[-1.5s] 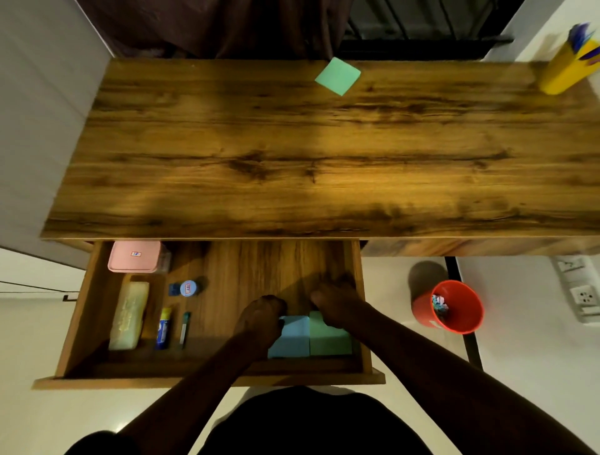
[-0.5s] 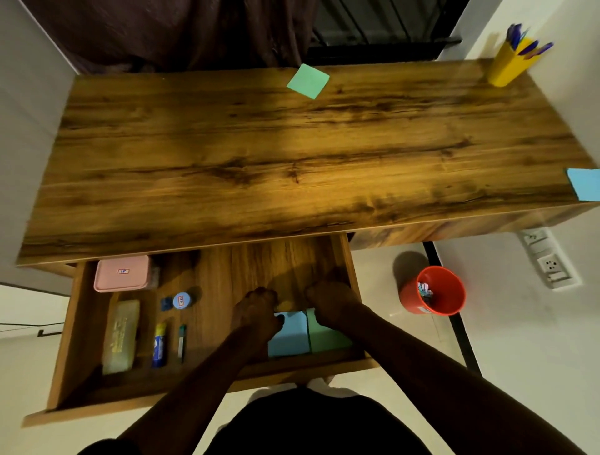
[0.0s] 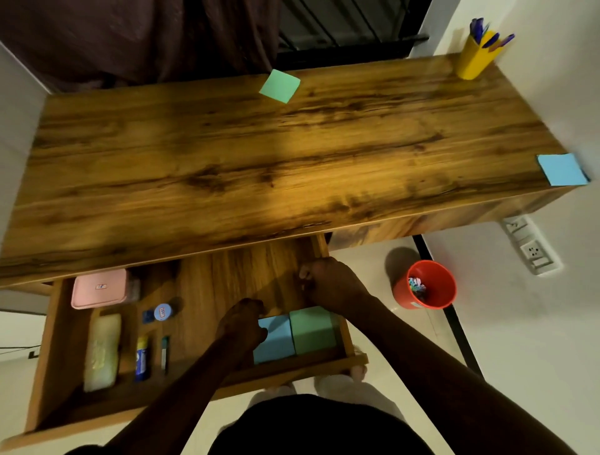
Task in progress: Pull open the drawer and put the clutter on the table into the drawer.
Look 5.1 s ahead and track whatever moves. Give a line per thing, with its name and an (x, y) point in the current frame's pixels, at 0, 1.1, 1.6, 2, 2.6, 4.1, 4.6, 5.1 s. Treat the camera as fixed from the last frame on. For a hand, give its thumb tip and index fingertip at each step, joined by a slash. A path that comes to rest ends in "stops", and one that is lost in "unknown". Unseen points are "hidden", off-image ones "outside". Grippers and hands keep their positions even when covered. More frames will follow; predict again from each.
green sticky note pad: (279, 86) (279, 86) (279, 86) (279, 86) (279, 86) (342, 137) (335, 207) (252, 293)
blue sticky note pad: (562, 170) (562, 170) (550, 167) (509, 179) (429, 143) (404, 144) (383, 205) (304, 277)
left hand: (264, 329)/(261, 303) (492, 209)/(481, 203) (512, 196)/(500, 192) (489, 189)/(479, 191) (370, 130)/(363, 127) (331, 142)/(332, 139) (313, 223)/(323, 213) (232, 312)/(230, 303)
right hand: (308, 289)/(302, 276) (529, 199)/(531, 172) (544, 201)/(548, 173) (517, 199)/(503, 186) (452, 121)/(441, 111) (416, 123)/(411, 114) (391, 192)/(382, 182) (304, 257)/(302, 254)

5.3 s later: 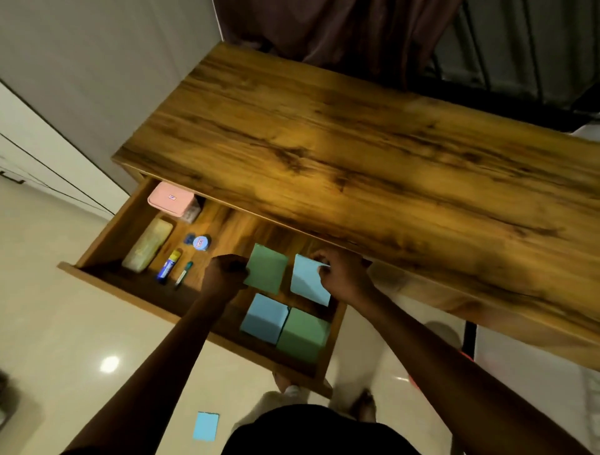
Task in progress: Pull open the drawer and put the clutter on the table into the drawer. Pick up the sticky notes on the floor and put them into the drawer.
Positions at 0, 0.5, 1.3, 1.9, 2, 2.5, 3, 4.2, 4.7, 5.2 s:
green sticky note pad: (265, 269) (278, 276) (283, 281) (280, 281) (280, 281) (280, 281) (280, 281) hidden hidden hidden
blue sticky note pad: (311, 280) (309, 288) (310, 295) (312, 305) (312, 305) (312, 305) (312, 305) hidden hidden hidden
left hand: (243, 272)/(246, 265) (258, 272)/(261, 267) (261, 283)/(266, 274) (254, 265)/(258, 256) (248, 266)/(252, 259) (200, 350)/(203, 347) outside outside outside outside
right hand: (320, 267)/(314, 257) (323, 275)/(320, 272) (318, 280)/(317, 278) (287, 269)/(290, 266) (280, 273)/(283, 270) (236, 341)/(232, 338) outside outside (205, 437)/(187, 434) (214, 427)/(202, 423)

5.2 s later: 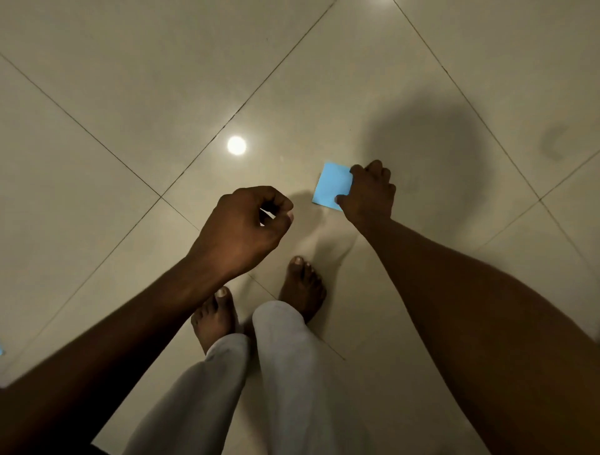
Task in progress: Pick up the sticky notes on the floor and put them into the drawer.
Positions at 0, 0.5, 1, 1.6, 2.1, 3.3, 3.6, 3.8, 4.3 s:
blue sticky note pad: (334, 186) (221, 185) outside outside outside hidden hidden hidden hidden
blue sticky note pad with a bent corner: outside outside outside outside (47, 323) hidden hidden hidden hidden
left hand: (289, 213)/(291, 212) (145, 240)/(123, 184) outside outside outside unknown
right hand: (341, 199)/(355, 175) (216, 210)/(227, 190) outside outside outside unknown

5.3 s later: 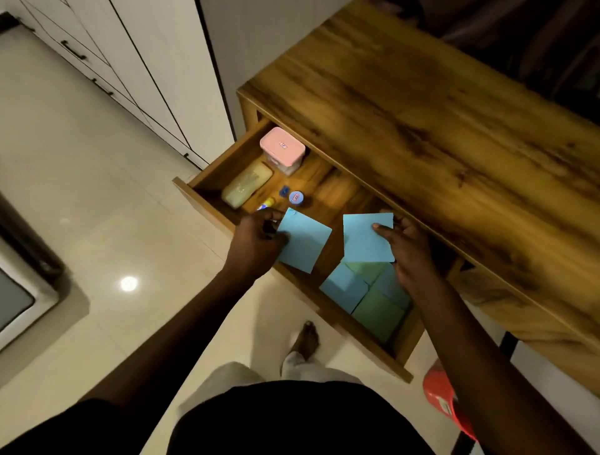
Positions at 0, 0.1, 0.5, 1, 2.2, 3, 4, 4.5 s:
wooden drawer: (314, 239) (314, 239) (314, 239) (314, 239) (314, 239) (317, 221) (346, 190) (346, 180)
blue sticky note pad: (368, 237) (367, 228) (347, 223) (335, 230) (335, 220) (335, 220) hidden hidden
blue sticky note pad with a bent corner: (303, 239) (312, 236) (313, 247) (319, 254) (310, 244) (310, 244) hidden hidden
left hand: (287, 234)/(289, 221) (296, 228)/(299, 213) (302, 239)/(304, 227) (310, 249)/(304, 234) (278, 241)/(279, 234) (261, 233)/(266, 227) (323, 165)/(340, 150) (328, 164)/(340, 153)
right hand: (372, 225)/(379, 216) (371, 217)/(376, 210) (351, 213)/(347, 202) (335, 230)/(333, 206) (311, 256)/(317, 248) (310, 277)/(309, 271) (377, 210)/(383, 180) (373, 195)/(381, 185)

